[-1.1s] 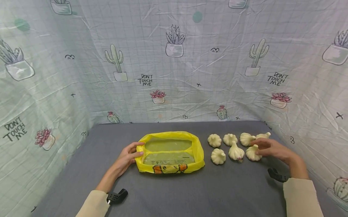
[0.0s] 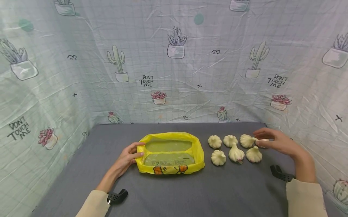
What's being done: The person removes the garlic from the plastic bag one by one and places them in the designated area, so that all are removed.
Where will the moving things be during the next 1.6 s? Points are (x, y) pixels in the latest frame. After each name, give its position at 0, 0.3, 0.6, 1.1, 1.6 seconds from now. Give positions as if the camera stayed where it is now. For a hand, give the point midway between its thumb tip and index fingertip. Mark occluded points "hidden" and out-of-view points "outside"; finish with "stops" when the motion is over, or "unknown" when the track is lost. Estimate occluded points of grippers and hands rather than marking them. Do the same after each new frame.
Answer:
left hand: (142, 148) (143, 148) (142, 147) (143, 148) (132, 144)
right hand: (254, 138) (247, 137) (238, 136) stops

